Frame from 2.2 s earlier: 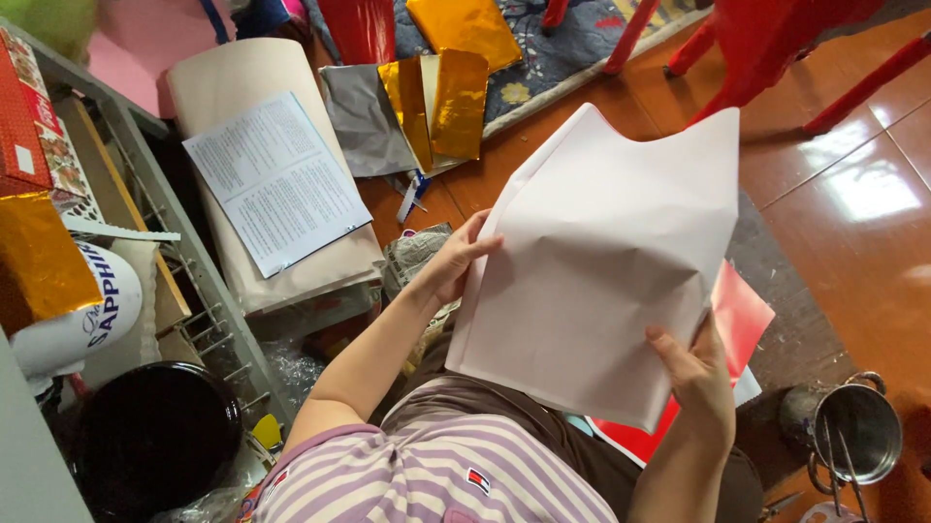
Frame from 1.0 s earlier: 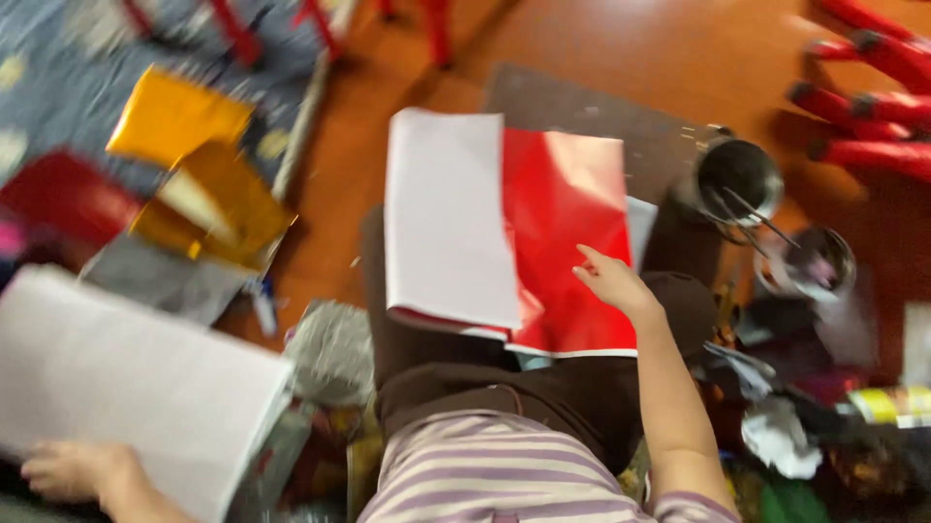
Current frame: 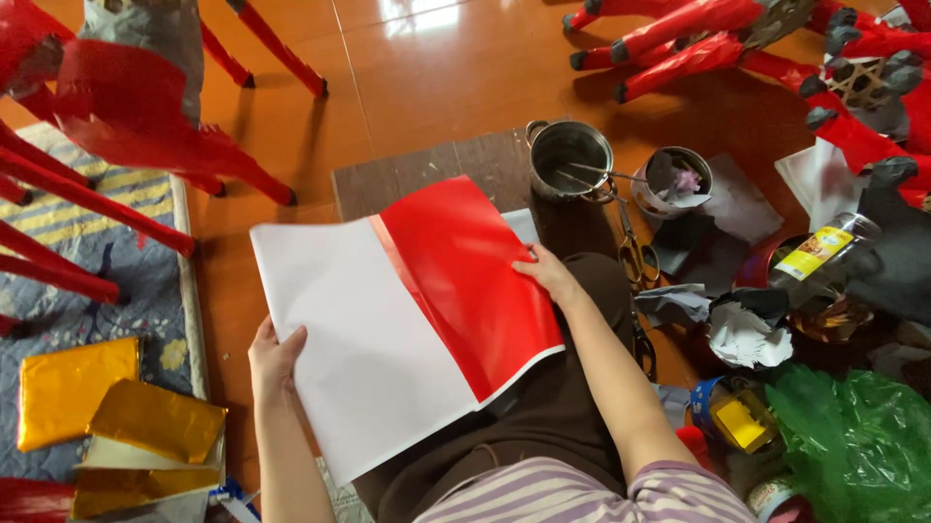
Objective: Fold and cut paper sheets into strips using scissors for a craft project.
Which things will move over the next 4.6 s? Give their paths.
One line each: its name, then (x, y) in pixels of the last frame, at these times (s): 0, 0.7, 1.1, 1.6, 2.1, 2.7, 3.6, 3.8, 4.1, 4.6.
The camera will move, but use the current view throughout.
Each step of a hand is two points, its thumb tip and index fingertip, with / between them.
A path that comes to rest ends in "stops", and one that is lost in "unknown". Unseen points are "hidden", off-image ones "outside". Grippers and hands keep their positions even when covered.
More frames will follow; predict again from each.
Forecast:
red paper with white backing: (407, 320) (391, 235) (398, 244) (407, 268) (413, 269) (415, 256) (399, 222) (402, 222) (411, 231) (406, 230)
left hand: (307, 329)/(278, 313) (358, 339)/(352, 335) (410, 329)/(408, 327) (422, 330)/(433, 336) (431, 331)/(435, 334) (436, 324)/(434, 324) (434, 321)/(445, 329) (387, 321)/(386, 321) (319, 340)/(313, 343) (321, 346)/(308, 343)
right hand: (512, 265)/(516, 250) (457, 166)/(427, 145) (414, 156)/(406, 159) (431, 272)/(429, 275) (441, 307)/(442, 312) (448, 285)/(446, 289) (408, 187)/(395, 151) (483, 246)/(481, 242) (530, 291)/(538, 288) (527, 282)/(531, 272)

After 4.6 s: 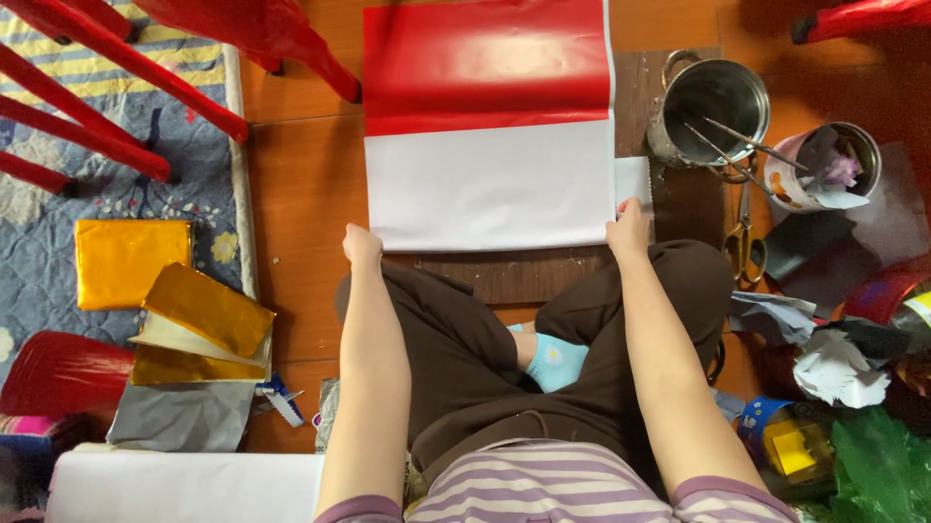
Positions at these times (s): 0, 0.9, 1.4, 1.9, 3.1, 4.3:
red paper with white backing: (489, 131) (491, 127) (495, 117) (487, 130) (482, 149) (493, 151)
left hand: (376, 241)/(363, 234) (499, 248)/(486, 214) (498, 240)/(487, 209) (497, 246)/(485, 215) (393, 275)/(394, 220) (512, 243)/(509, 212)
right hand: (612, 223)/(620, 212) (619, 221)/(619, 216) (624, 213)/(622, 210) (611, 219)/(611, 211) (597, 272)/(593, 267) (587, 188)/(591, 197)

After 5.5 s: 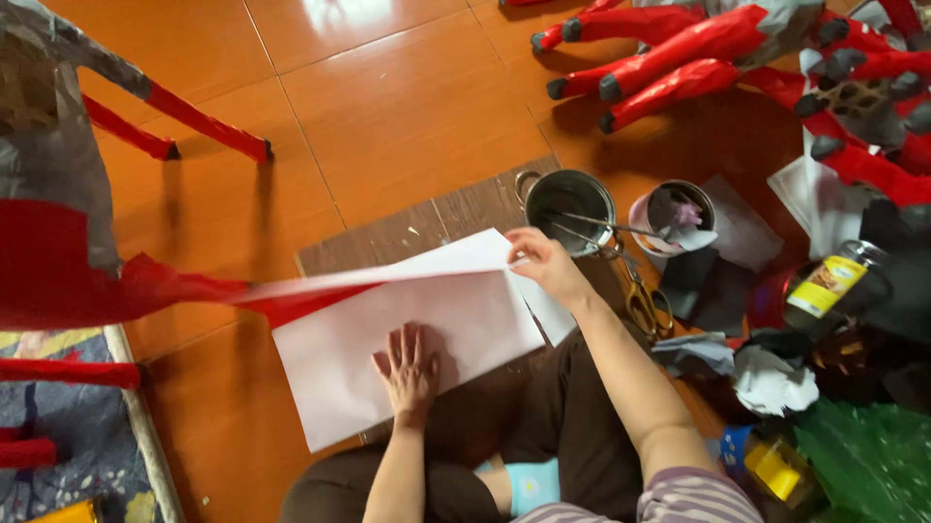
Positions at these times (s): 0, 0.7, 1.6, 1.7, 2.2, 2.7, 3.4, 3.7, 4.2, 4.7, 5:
red paper with white backing: (407, 327) (392, 315) (394, 318) (393, 320) (392, 317) (394, 316) (401, 350) (408, 360) (407, 367) (402, 358) (409, 360)
left hand: (437, 359)/(421, 330) (411, 368)/(399, 359) (372, 380)/(372, 389) (371, 380)/(372, 390) (375, 385)/(376, 393) (382, 387)/(383, 395) (405, 367)/(397, 361) (413, 324)/(393, 300) (414, 332)/(398, 306) (360, 342)/(327, 320) (309, 365)/(276, 347)
right hand: (507, 274)/(506, 260) (510, 315)/(505, 316) (514, 317)/(517, 314) (517, 312)/(518, 310) (521, 308)/(519, 309) (521, 310)/(521, 310) (525, 346)/(524, 350) (538, 359)/(537, 361) (397, 329)/(388, 303) (461, 287)/(467, 254) (470, 293)/(475, 260)

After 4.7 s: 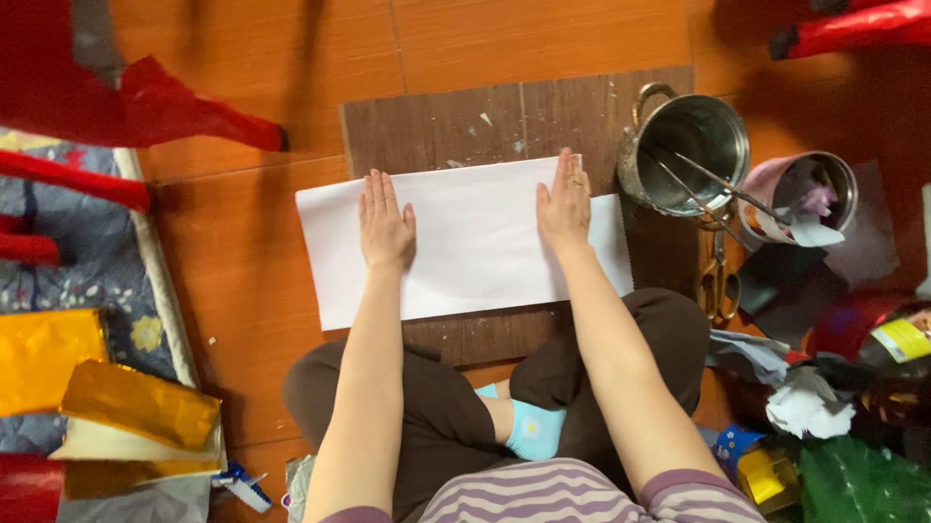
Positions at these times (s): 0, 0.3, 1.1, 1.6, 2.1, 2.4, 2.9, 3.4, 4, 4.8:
red paper with white backing: (451, 241) (458, 246) (468, 222) (467, 221) (483, 219) (484, 212) (483, 214) (488, 223) (493, 224) (500, 246)
black-handled pinking scissors: (721, 398) (721, 398) (721, 398) (721, 398) (721, 398) (721, 398) (721, 398) (705, 366) (691, 339) (462, 410)
left hand: (413, 210)/(385, 174) (354, 214)/(325, 184) (367, 243)/(318, 235) (368, 272)/(348, 245) (384, 277)/(368, 250) (386, 270)/(372, 243) (398, 264)/(386, 235) (403, 279)/(376, 239) (407, 286)/(376, 235) (404, 298)/(368, 249)
right hand: (539, 187)/(561, 151) (546, 197)/(569, 162) (472, 264)/(467, 233) (469, 270)/(468, 235) (501, 273)/(505, 242) (503, 278)/(505, 249) (498, 286)/(511, 256) (675, 323)/(677, 316) (674, 350)/(689, 323) (468, 387)/(443, 394)

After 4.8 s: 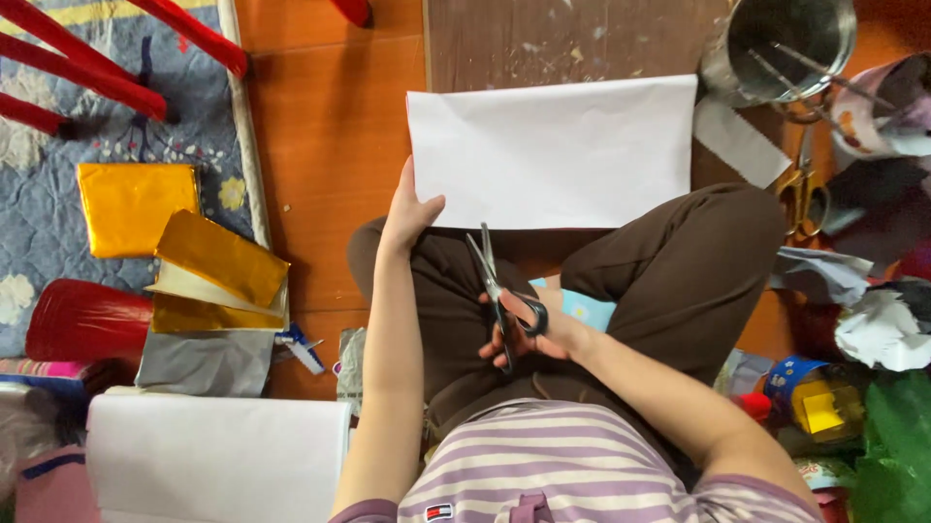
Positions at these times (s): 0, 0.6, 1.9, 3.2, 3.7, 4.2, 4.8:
red paper with white backing: (550, 154) (554, 132) (544, 145) (542, 160) stops
black-handled pinking scissors: (502, 298) (476, 246) (452, 221) (446, 199) (443, 178) (431, 167) (422, 142)
left hand: (449, 204)/(415, 154) (446, 197)/(411, 152) (442, 158)/(409, 130) (438, 177)/(407, 139) stops
right hand: (509, 285)/(483, 297) (461, 253)/(458, 268) (442, 242)/(448, 245) (440, 205)/(450, 223) (442, 181)/(451, 193) (418, 180)/(437, 188) (414, 161)/(443, 141)

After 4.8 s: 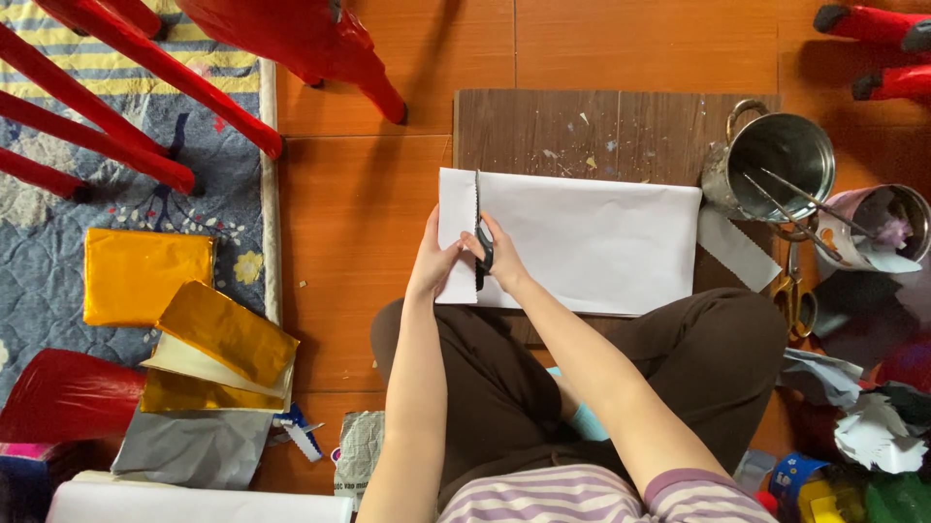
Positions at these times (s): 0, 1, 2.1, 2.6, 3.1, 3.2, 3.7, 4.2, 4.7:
red paper with white backing: (570, 243) (576, 253) (603, 222) (605, 221) (596, 229) (595, 230) (594, 234) (593, 236) (599, 243)
black-handled pinking scissors: (482, 232) (569, 366) (533, 331) (528, 329) (522, 305) (519, 308) (522, 295) (523, 265) (527, 250)
white paper strip with zigzag edge: (457, 232) (380, 242) (415, 237) stops
left hand: (466, 249)/(441, 205) (411, 253)/(385, 220) (502, 273)/(484, 257) (514, 272)/(476, 235) (511, 267)/(478, 223) (503, 261)/(473, 222) (499, 261)/(473, 222) (498, 255)/(473, 213) (508, 260)/(482, 214)
right hand: (453, 232)/(476, 212) (568, 368)/(564, 332) (533, 327)/(526, 309) (510, 336)/(519, 305) (508, 307)/(518, 286) (504, 316)/(518, 291) (504, 294)/(517, 274) (507, 272)/(519, 248) (507, 256)/(521, 234)

